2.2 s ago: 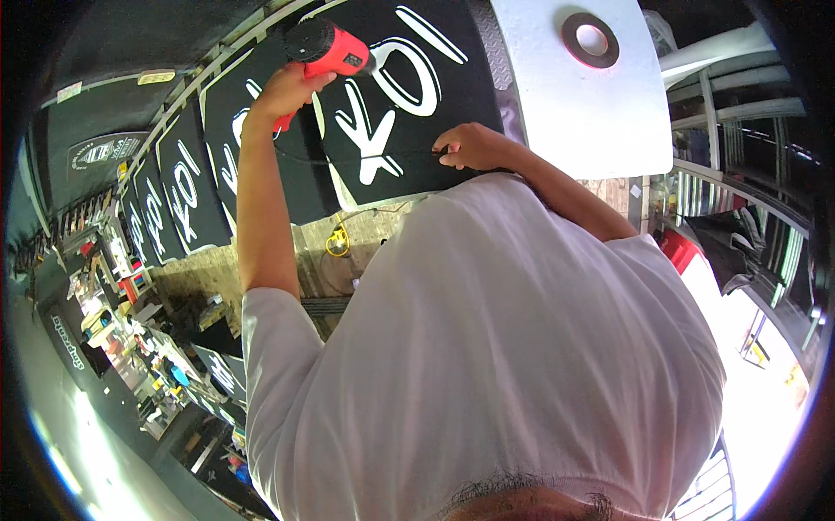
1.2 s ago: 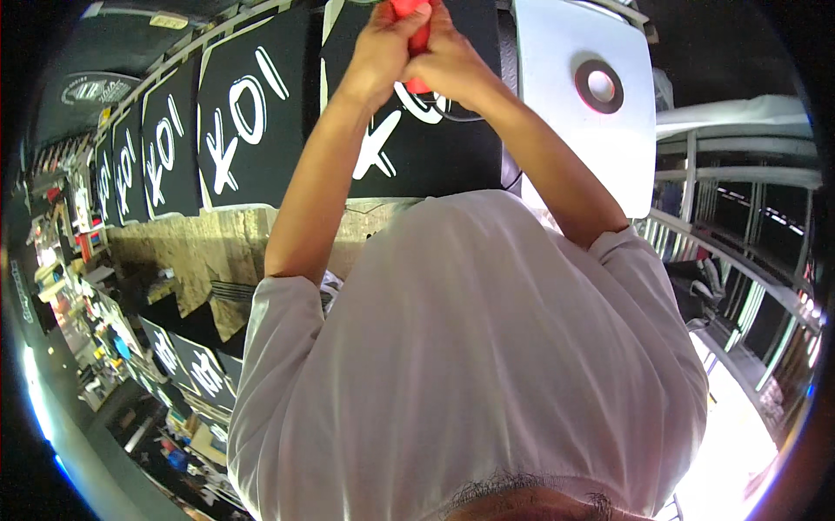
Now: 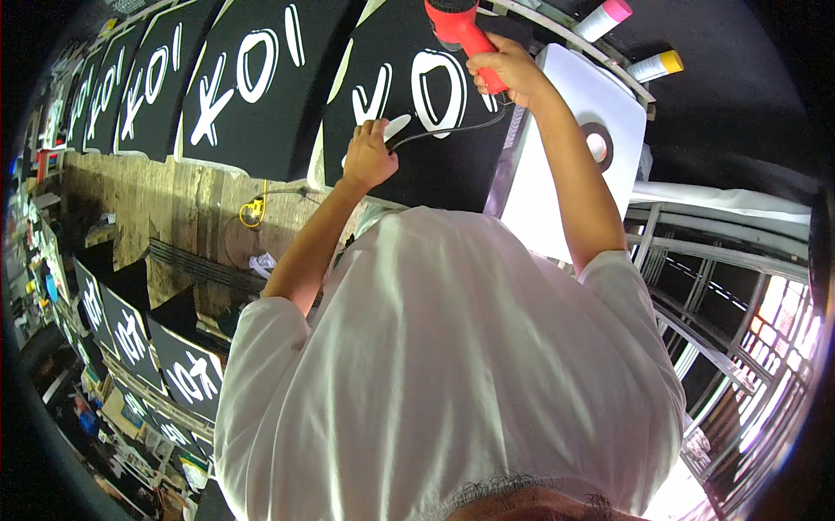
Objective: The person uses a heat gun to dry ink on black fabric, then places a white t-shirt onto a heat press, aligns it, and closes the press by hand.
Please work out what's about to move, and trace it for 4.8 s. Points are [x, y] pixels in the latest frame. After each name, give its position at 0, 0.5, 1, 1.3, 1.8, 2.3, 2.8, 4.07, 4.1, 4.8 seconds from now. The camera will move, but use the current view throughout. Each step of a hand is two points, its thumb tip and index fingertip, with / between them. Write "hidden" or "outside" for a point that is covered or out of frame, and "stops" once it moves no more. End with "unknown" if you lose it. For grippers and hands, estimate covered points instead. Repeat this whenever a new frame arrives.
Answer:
red heat gun: [462, 30] [454, 34] [469, 27] [490, 21] [501, 16] [504, 33] [525, 60] [519, 66] [522, 64] [509, 33]
right hand: [471, 56]/[469, 49] [466, 60]/[463, 53] [474, 55]/[469, 43] [489, 49]/[487, 37] [507, 38]/[503, 28] [512, 55]/[506, 46] [530, 88]/[527, 79] [521, 95]/[517, 80] [522, 93]/[518, 81] [514, 60]/[508, 54]

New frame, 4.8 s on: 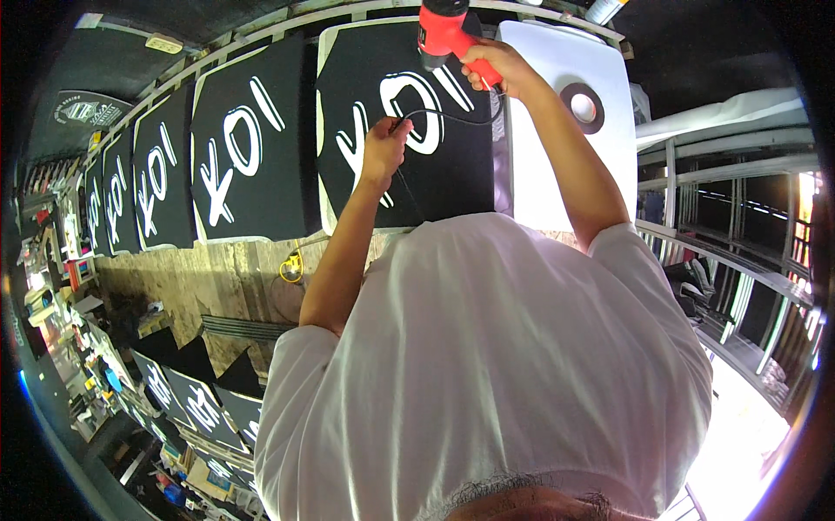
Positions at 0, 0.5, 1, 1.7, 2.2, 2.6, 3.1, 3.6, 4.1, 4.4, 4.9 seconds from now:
red heat gun: [447, 33] [436, 19] [429, 19] [449, 37] [480, 70] [482, 87] [446, 114] [438, 67] [392, 59] [385, 69] [398, 104]
left hand: [410, 119]/[409, 128] [406, 121]/[405, 126] [405, 123]/[405, 127] [395, 170]/[378, 145] [404, 176]/[377, 153] [402, 180]/[378, 157] [396, 191]/[373, 165] [388, 198]/[370, 171] [378, 205]/[366, 173] [376, 211]/[368, 177] [377, 214]/[368, 181]
right hand: [462, 56]/[457, 52] [447, 39]/[442, 31] [443, 36]/[435, 29] [464, 60]/[457, 50] [495, 97]/[486, 81] [499, 117]/[490, 94] [469, 151]/[458, 117] [450, 90]/[445, 79] [408, 77]/[400, 65] [408, 89]/[399, 74] [427, 131]/[416, 118]

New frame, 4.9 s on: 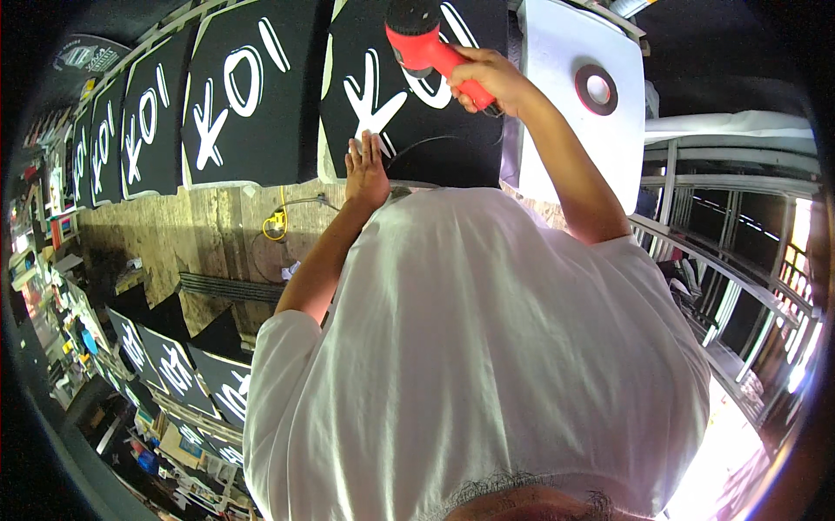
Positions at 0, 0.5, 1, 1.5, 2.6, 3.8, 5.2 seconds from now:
red heat gun: [424, 47] [467, 80] [289, 190] [197, 302] [86, 277] [34, 262] [50, 224]
left hand: [377, 166]/[372, 131] [373, 167]/[365, 138] [325, 246]/[330, 242] [249, 324]/[255, 316] [109, 291]/[113, 287] [51, 269]/[53, 267] [57, 237]/[58, 230]
right hand: [452, 76]/[439, 64] [489, 121]/[478, 83] [384, 230]/[318, 208] [242, 303]/[223, 304] [99, 270]/[96, 271] [41, 262]/[38, 260] [55, 233]/[53, 223]

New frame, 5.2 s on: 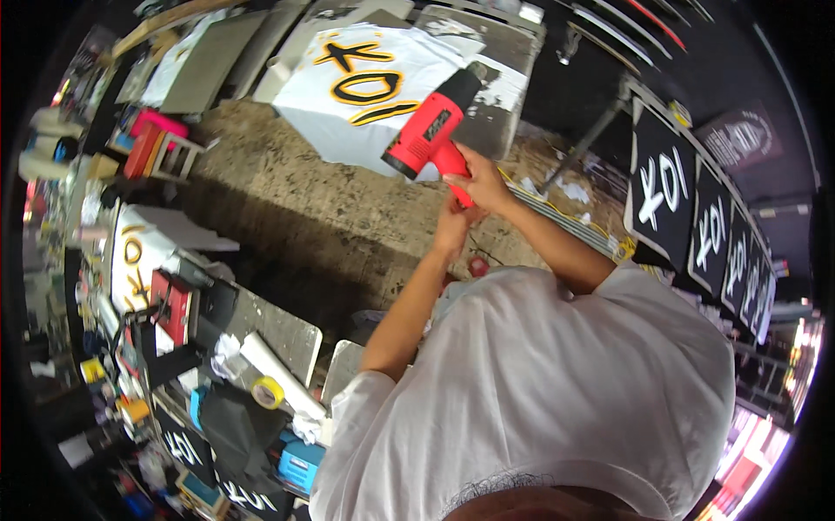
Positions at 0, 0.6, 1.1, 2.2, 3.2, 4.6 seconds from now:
red heat gun: [433, 130] [475, 96] [511, 90] [500, 95] stops
white t-shirt with black and yellow KOI print: [365, 89] [365, 89] [365, 89] [368, 87] [363, 66] [222, 160]
left hand: [482, 201]/[477, 183] [495, 176]/[501, 167] [369, 156]/[372, 156] [344, 63]/[345, 63] [338, 56]/[336, 51] [178, 158]/[184, 161]
right hand: [442, 174]/[448, 141] [475, 134]/[495, 109] [493, 119]/[511, 104] [432, 58]/[431, 53] [403, 69]/[403, 55] [230, 141]/[239, 135]

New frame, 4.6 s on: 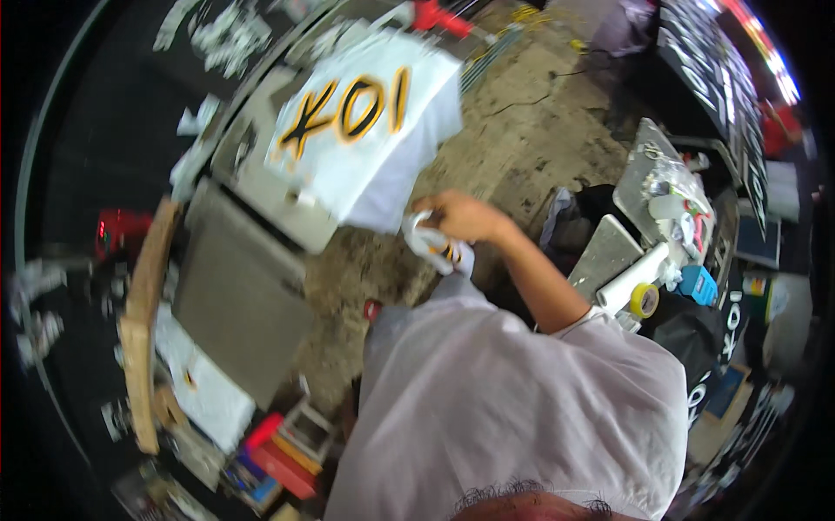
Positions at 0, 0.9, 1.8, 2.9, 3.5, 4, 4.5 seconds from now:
white t-shirt with black and yellow KOI print: [440, 245] [309, 377] [261, 388] [204, 430] [225, 387] [231, 336] [241, 286]
left hand: [351, 378]/[352, 376] [324, 436]/[341, 430] [225, 405]/[233, 395] [180, 453]/[170, 442] [198, 421]/[185, 413] [197, 345]/[181, 348] [197, 284]/[179, 284]
right hand: [421, 222]/[415, 212] [322, 358]/[318, 352] [300, 362]/[297, 338] [199, 324]/[186, 323] [244, 300]/[233, 288] [224, 263]/[218, 256] [216, 235]/[208, 211]

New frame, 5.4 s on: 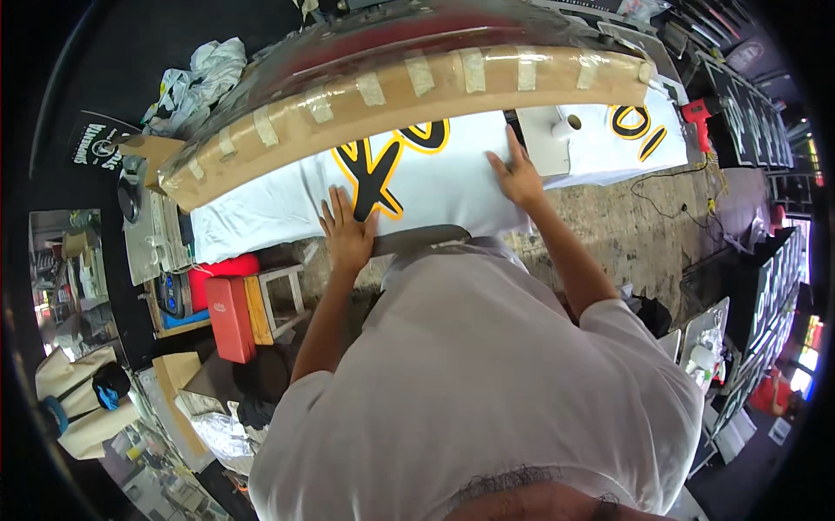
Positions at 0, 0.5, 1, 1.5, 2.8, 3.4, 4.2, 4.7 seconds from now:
white t-shirt with black and yellow KOI print: [424, 154] [417, 137] [425, 141] [425, 146] [420, 147] [419, 143] [417, 141] [415, 153]
left hand: [376, 212]/[340, 187] [349, 227]/[338, 229] [349, 235]/[344, 237] [346, 247]/[341, 250] [352, 247]/[347, 252] [410, 186]/[396, 161] [406, 226]/[368, 198] [407, 242]/[401, 230]
right hand: [493, 150]/[510, 128] [525, 191]/[501, 197] [543, 207]/[539, 209] [541, 223]/[535, 231] [494, 240]/[491, 237] [422, 176]/[421, 147] [464, 185]/[478, 147] [431, 246]/[425, 227]

